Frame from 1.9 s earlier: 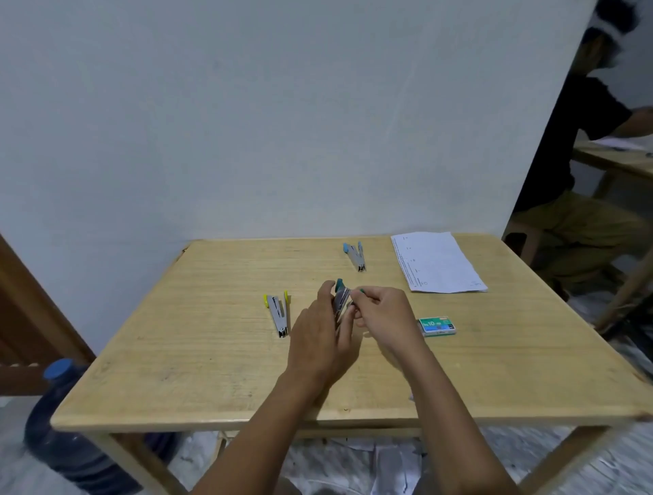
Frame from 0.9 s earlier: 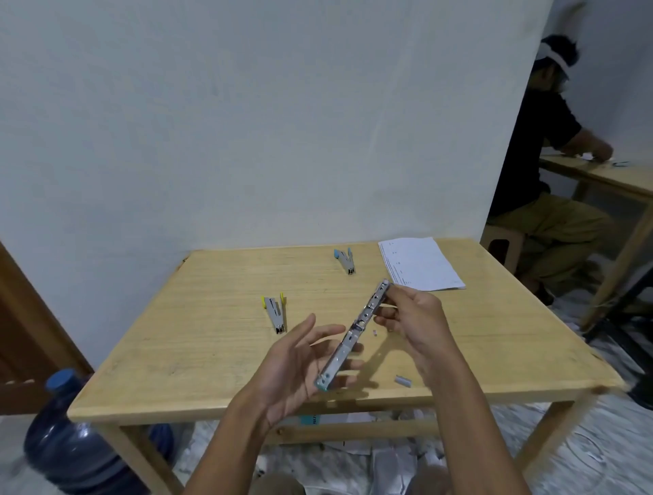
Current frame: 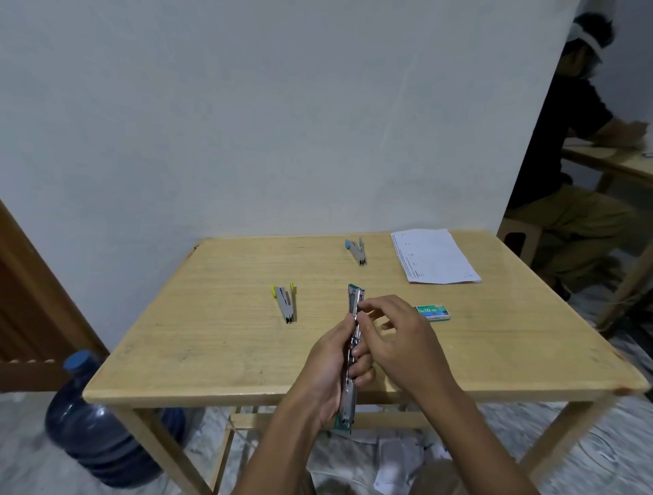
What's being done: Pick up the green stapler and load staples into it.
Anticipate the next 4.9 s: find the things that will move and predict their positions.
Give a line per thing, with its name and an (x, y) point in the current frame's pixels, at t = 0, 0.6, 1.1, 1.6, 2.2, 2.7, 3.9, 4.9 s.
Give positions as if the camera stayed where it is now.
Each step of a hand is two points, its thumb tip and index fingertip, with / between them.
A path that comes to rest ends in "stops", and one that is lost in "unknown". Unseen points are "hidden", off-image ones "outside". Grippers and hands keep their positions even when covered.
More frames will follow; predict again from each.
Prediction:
green stapler: (351, 355) (336, 347) (342, 351) (345, 349) (364, 301) (325, 336) (323, 334) (328, 337)
small strip of staples: (415, 375) (415, 375) (415, 375) (415, 375) (415, 375) (415, 375) (410, 378) (338, 309)
left hand: (354, 312)/(379, 322) (334, 308)/(355, 321) (352, 310)/(368, 310) (351, 307)/(366, 316) (361, 301)/(354, 305) (329, 303)/(340, 314) (326, 304)/(336, 314) (337, 305)/(344, 323)
right hand: (360, 315)/(357, 307) (348, 326)/(346, 310) (335, 305)/(341, 281) (343, 314)/(338, 304) (366, 309)/(343, 301) (416, 299)/(398, 292) (406, 391)/(409, 381) (340, 317)/(334, 307)

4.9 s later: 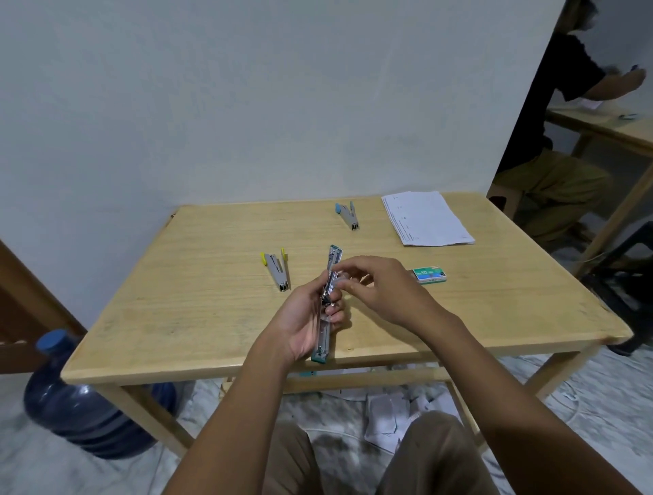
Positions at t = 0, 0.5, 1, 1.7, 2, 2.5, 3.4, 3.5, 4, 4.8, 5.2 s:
left hand: (334, 270)/(343, 288) (334, 272)/(348, 279) (331, 271)/(340, 288) (329, 272)/(334, 294) (327, 271)/(333, 292) (322, 271)/(341, 275) (317, 272)/(338, 280) stops
right hand: (338, 282)/(332, 273) (332, 276)/(326, 261) (331, 272)/(328, 261) (342, 282)/(335, 265) (341, 273)/(336, 252) (332, 303)/(333, 297) (319, 268)/(315, 266) (319, 267)/(316, 267) (319, 272)/(315, 270) (324, 263)/(321, 267) (325, 264)/(323, 268)

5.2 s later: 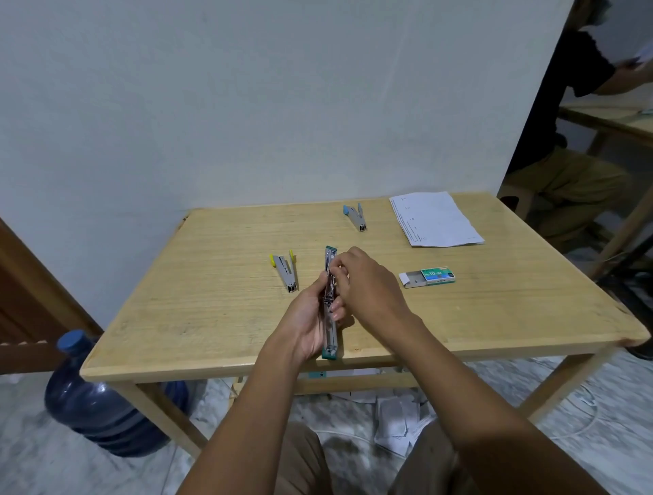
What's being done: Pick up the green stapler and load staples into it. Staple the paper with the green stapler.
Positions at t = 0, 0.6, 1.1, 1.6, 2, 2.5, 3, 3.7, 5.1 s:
green stapler: (330, 302) (328, 301) (329, 301) (329, 301) (330, 302) (329, 302) (328, 295) (351, 275) (520, 241)
left hand: (329, 272)/(349, 281) (329, 270)/(335, 293) (329, 271)/(337, 294) (331, 270)/(337, 294) (330, 270)/(337, 294) (327, 272)/(347, 279) (322, 275)/(346, 281) (349, 277)/(365, 280) (423, 220)/(395, 225)
right hand: (333, 264)/(331, 268) (341, 263)/(329, 259) (346, 256)/(340, 248) (339, 273)/(337, 270) (335, 267)/(332, 267) (330, 289)/(332, 288) (341, 324)/(336, 304) (351, 242)/(340, 258) (507, 205)/(497, 232)

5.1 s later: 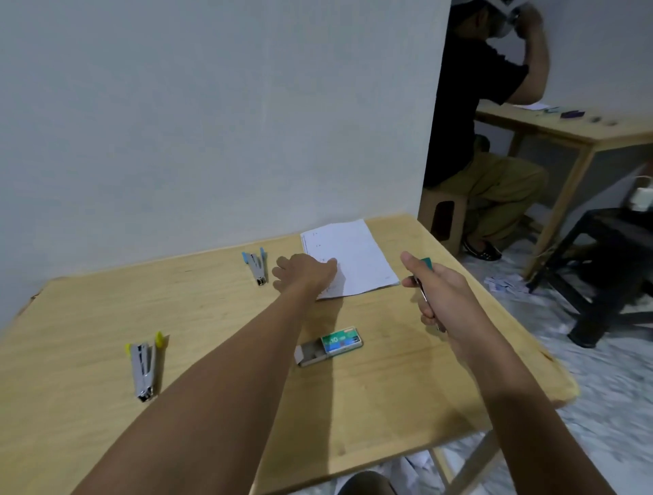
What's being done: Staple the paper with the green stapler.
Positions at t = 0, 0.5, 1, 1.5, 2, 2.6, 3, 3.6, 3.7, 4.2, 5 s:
green stapler: (426, 289) (422, 270) (403, 256) (403, 266) (377, 275) (343, 320) (339, 332) (256, 463) (250, 466) (240, 469) (245, 489)
white printed paper sheets: (349, 258) (353, 260) (359, 259) (316, 256) (271, 316) (237, 344) (221, 316) (162, 347) (160, 346) (169, 361) (166, 371)
left hand: (333, 261)/(305, 267) (329, 269)/(306, 262) (341, 263)/(313, 274) (284, 259)/(295, 245) (172, 295)/(185, 295) (165, 316)/(187, 309) (182, 393)/(234, 357) (203, 379)/(221, 385) (196, 378)/(216, 375) (206, 387)/(211, 438) (214, 396)/(221, 417)
right hand: (404, 249)/(403, 277) (397, 261)/(407, 274) (383, 261)/(382, 265) (370, 263)/(380, 278) (337, 262)/(345, 279) (301, 307)/(299, 313) (297, 308)/(297, 319) (239, 404)/(239, 401) (235, 404)/(229, 405) (231, 401)/(224, 390) (240, 398)/(219, 408)

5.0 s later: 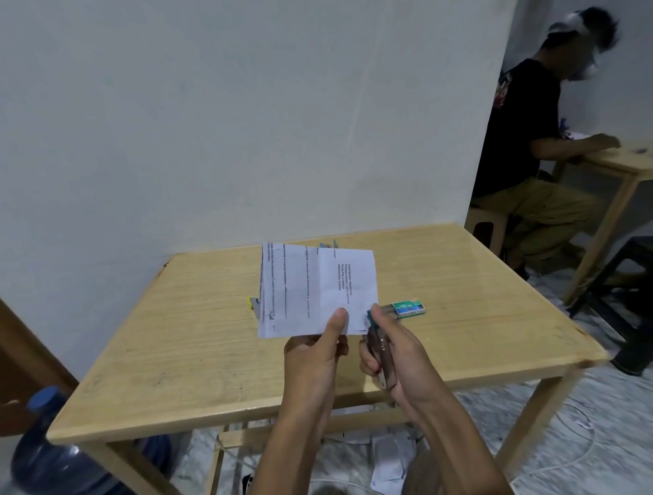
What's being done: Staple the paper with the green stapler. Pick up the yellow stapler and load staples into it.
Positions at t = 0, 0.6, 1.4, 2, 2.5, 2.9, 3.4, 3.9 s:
green stapler: (381, 347) (430, 291) (455, 243) (413, 285) (315, 270) (293, 254) (298, 258) (298, 258)
yellow stapler: (254, 305) (254, 305) (254, 305) (254, 305) (260, 307) (260, 305) (263, 297) (284, 304)
white printed paper sheets: (317, 291) (358, 292) (405, 245) (399, 247) stops
left hand: (347, 308)/(349, 324) (321, 309)/(322, 306) (379, 253)/(379, 254) (308, 281)/(292, 269) (266, 315)/(263, 317) (267, 311)/(262, 301) (273, 305)/(265, 289) (286, 310)/(281, 300)
right hand: (369, 305)/(351, 315) (401, 289)/(399, 295) (437, 232)/(436, 247) (399, 274)/(399, 280) (315, 272)/(322, 276) (295, 253)/(307, 259) (270, 282)/(273, 302) (292, 292)/(285, 300)

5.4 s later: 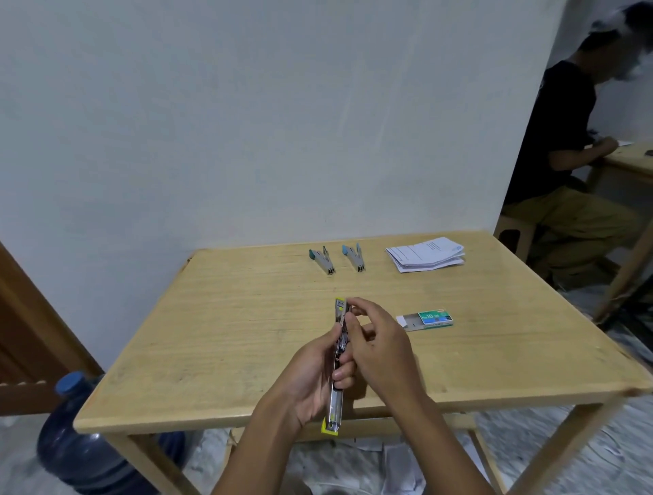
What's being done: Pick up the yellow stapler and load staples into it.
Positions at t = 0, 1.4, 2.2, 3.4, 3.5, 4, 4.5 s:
yellow stapler: (337, 362) (335, 352) (373, 305) (339, 336) stops
left hand: (344, 321)/(373, 330) (334, 322)/(348, 327) (369, 307)/(360, 323) (344, 306)/(353, 318) stops
right hand: (350, 315)/(345, 300) (340, 333)/(343, 327) (361, 320)/(350, 317) (394, 306)/(382, 296) (414, 306)/(406, 301) (418, 317)/(410, 322) (417, 325)/(418, 329)

